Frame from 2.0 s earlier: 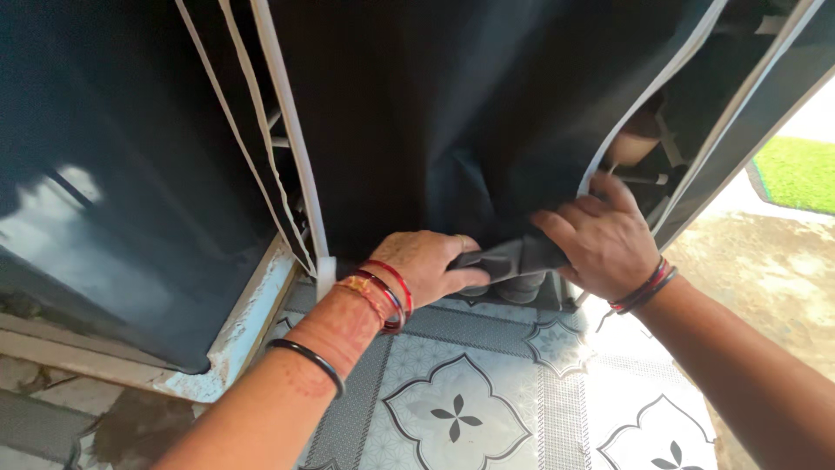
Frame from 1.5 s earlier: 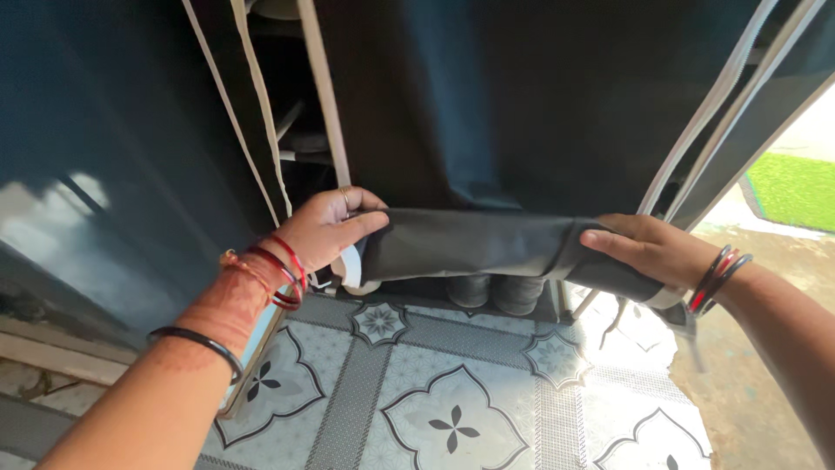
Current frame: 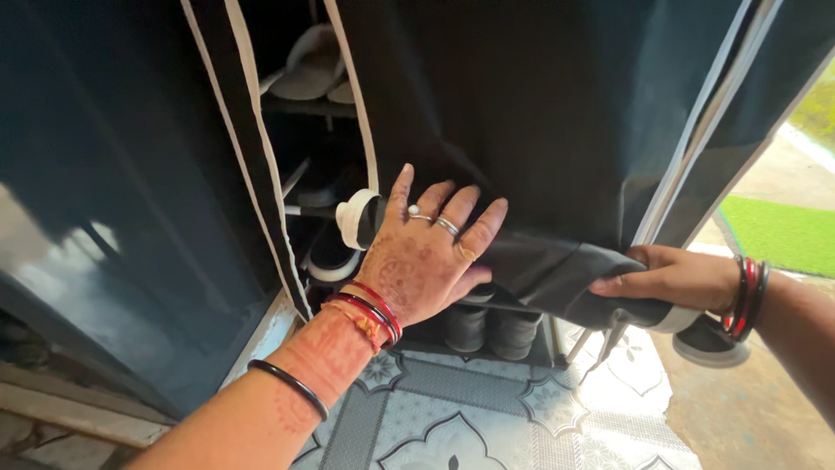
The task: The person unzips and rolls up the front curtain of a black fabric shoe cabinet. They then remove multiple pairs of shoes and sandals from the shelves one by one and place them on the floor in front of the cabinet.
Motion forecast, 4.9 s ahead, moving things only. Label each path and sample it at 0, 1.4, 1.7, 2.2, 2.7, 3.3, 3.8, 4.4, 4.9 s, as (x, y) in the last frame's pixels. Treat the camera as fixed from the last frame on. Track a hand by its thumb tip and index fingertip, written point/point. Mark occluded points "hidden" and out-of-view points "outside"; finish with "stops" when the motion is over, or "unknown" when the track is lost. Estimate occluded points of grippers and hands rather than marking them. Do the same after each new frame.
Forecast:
black fabric cabinet curtain: (522, 176) (477, 138) (520, 149) (533, 125) (538, 59) (544, 4) outside outside outside
left hand: (477, 267)/(498, 210) (490, 277)/(555, 242) (510, 176)/(572, 115) (502, 151)/(513, 138) (499, 112)/(573, 33) (513, 10)/outside unknown
right hand: (594, 283)/(616, 287) (589, 198)/(593, 217) (605, 174)/(617, 219) (536, 217)/(594, 116) (649, 91)/(647, 59) (620, 84)/outside outside (581, 38)/outside outside

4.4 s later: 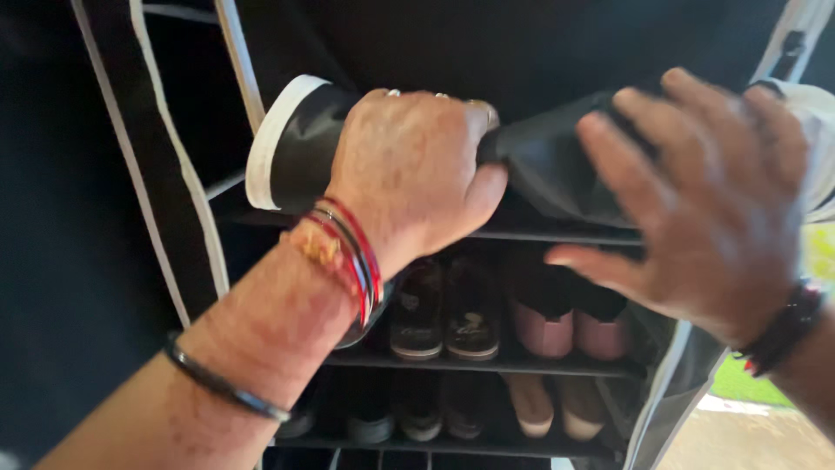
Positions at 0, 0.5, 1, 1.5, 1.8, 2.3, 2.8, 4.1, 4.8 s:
black fabric cabinet curtain: (528, 150) (540, 117) (476, 89) outside outside outside outside outside outside
left hand: (490, 174)/(479, 141) (503, 149)/(536, 84) (552, 141)/(566, 90) (640, 67)/outside (633, 17)/outside (650, 13)/outside outside outside outside
right hand: (562, 224)/(601, 116) (562, 144)/(579, 101) (597, 187)/(654, 80) outside (702, 15)/outside (684, 114)/(670, 83) outside outside outside

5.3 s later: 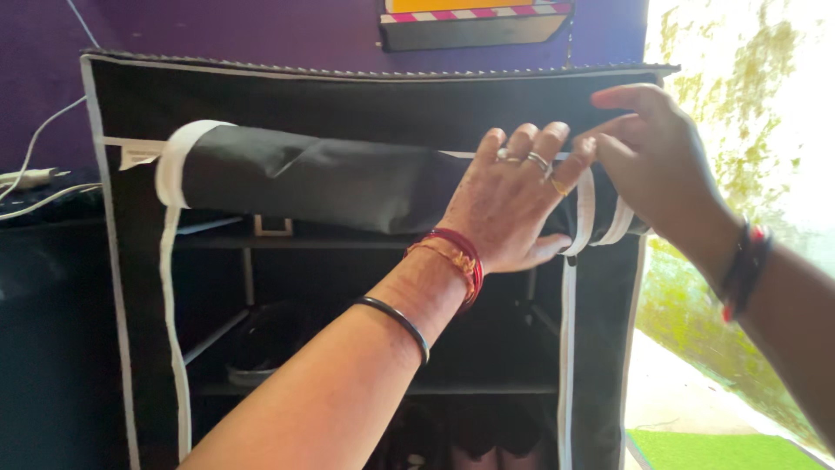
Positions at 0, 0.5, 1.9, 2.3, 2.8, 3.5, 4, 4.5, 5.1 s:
black fabric cabinet curtain: (404, 189) (391, 189) (380, 184) (406, 180) (394, 195) (392, 190) (386, 152) (392, 162) (392, 168)
left hand: (561, 240)/(581, 141) (594, 185)/(602, 157) (481, 219)/(491, 124) (376, 185)/(355, 106) (242, 242)/(217, 172) (241, 216)/(232, 200) (200, 105)/(193, 130) (215, 139)/(189, 124) (264, 185)/(225, 179)
right hand: (597, 142)/(607, 105) (567, 268)/(588, 244) (578, 163)/(579, 112) (429, 221)/(426, 147) (272, 230)/(269, 181) (250, 164)/(239, 144) (213, 103)/(213, 102) (235, 127)/(235, 117) (236, 110)/(236, 100)

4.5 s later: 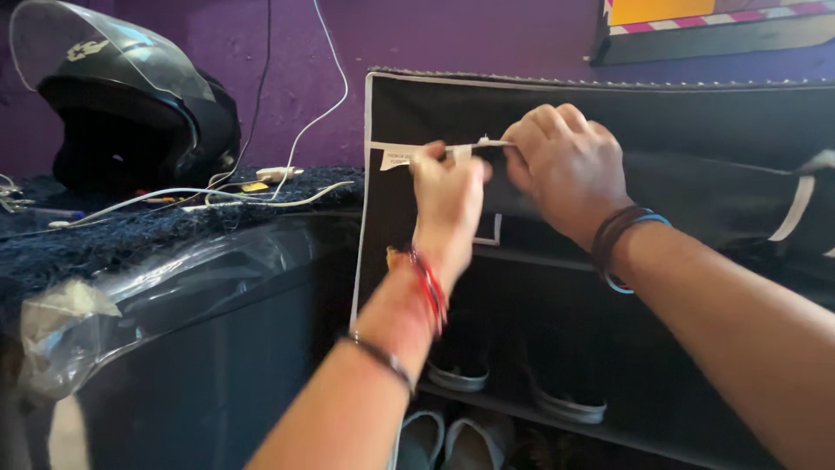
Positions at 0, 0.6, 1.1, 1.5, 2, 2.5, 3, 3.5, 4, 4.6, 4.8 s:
black fabric cabinet curtain: (659, 189) (662, 197) (680, 201) (680, 197) (685, 197) (687, 185) (685, 187) (705, 171) stops
black strapped sandal: (459, 359) (459, 359) (459, 359) (459, 359) (459, 359) (459, 359) (459, 359) (459, 359) (485, 313) (538, 301) (599, 335)
black strapped sandal: (568, 381) (568, 381) (568, 381) (568, 381) (568, 381) (568, 381) (568, 381) (568, 381) (563, 337) (642, 316) (727, 365)
left hand: (477, 162)/(448, 146) (502, 204)/(464, 195) (531, 251)/(546, 218) (554, 180)/(538, 168) (513, 169)/(494, 183) (494, 145)/(485, 161) (484, 144)/(487, 144) (519, 229)/(499, 204) (508, 356)/(479, 316) (573, 344)/(555, 301) (641, 395)/(618, 344)
right hand: (509, 153)/(512, 144) (512, 137)/(516, 128) (523, 162)/(520, 143) (524, 157)/(521, 141) (523, 135)/(525, 132) (518, 160)/(516, 152) (521, 183)/(518, 168) (544, 309)/(536, 279) (541, 371)/(557, 338) (605, 374)/(614, 322) (682, 436)/(689, 363)

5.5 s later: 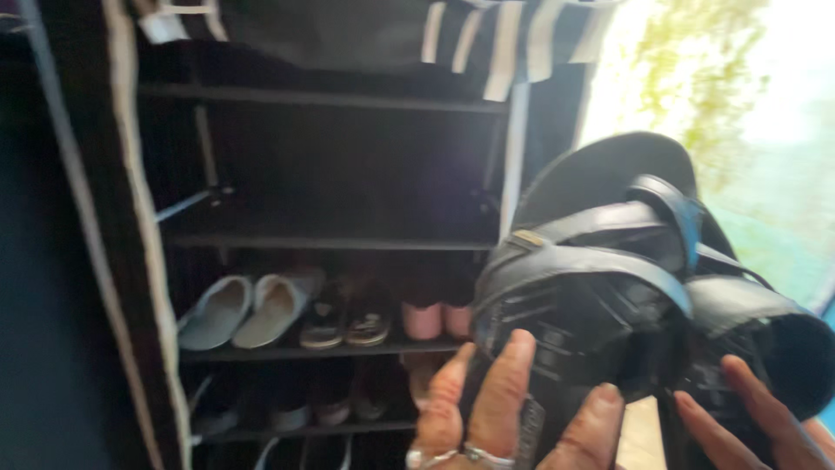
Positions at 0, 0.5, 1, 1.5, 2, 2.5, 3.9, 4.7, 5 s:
black strapped sandal: (581, 313) (651, 392) outside stops
black strapped sandal: (737, 346) (755, 453) outside hidden hidden hidden hidden hidden hidden
pink slip-on shoe: (423, 313) (423, 313) (423, 313) (423, 313) (423, 313) (406, 331) outside outside outside
pink slip-on shoe: (459, 313) (459, 313) (459, 313) (453, 312) (447, 311) (441, 310) outside outside outside
left hand: (596, 442)/(594, 393) (684, 445)/(672, 409) outside/(660, 450) (529, 402)/(519, 355) (417, 366)/(392, 318) (408, 362)/(386, 311) outside (454, 392)/(448, 354) (304, 342)/(282, 310)
right hand: (722, 412)/(706, 368) outside/(724, 453) outside (568, 421)/(565, 381) (425, 358)/(429, 308) (409, 348)/(424, 331) outside (455, 399)/(452, 387) (329, 358)/(347, 317)

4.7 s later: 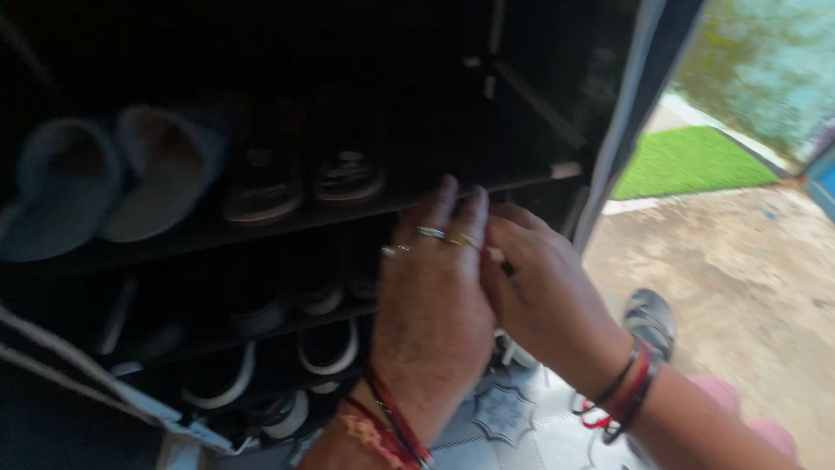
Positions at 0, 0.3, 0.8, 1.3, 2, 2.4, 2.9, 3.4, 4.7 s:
brown patterned flip-flop: (265, 170) (265, 170) (265, 170) (265, 170) (480, 197) (604, 318) (598, 385) (561, 376) (561, 376)
brown patterned flip-flop: (350, 157) (350, 157) (350, 151) (375, 134) (576, 198) (669, 341) (646, 403) (599, 419) (599, 419)
light blue cartoon slipper: (59, 187) (59, 187) (59, 187) (59, 187) (59, 187) hidden hidden hidden (86, 173)
light blue cartoon slipper: (167, 170) (167, 170) (199, 169) (178, 141) (193, 155) hidden hidden hidden (197, 145)
left hand: (480, 249)/(467, 193) (241, 196)/(187, 149) (218, 191)/(192, 177) (225, 166)/(197, 130) (461, 301)/(444, 240) (572, 376)/(574, 329) (585, 442)/(572, 378) (551, 408)/(550, 358) (175, 148)/(173, 153)
right hand: (480, 258)/(475, 240) (282, 219)/(297, 150) (280, 210)/(294, 163) (329, 161)/(330, 130) (501, 287)/(514, 238) (610, 382)/(627, 343) (607, 430)/(618, 402) (566, 390)/(567, 362) (246, 196)/(238, 157)

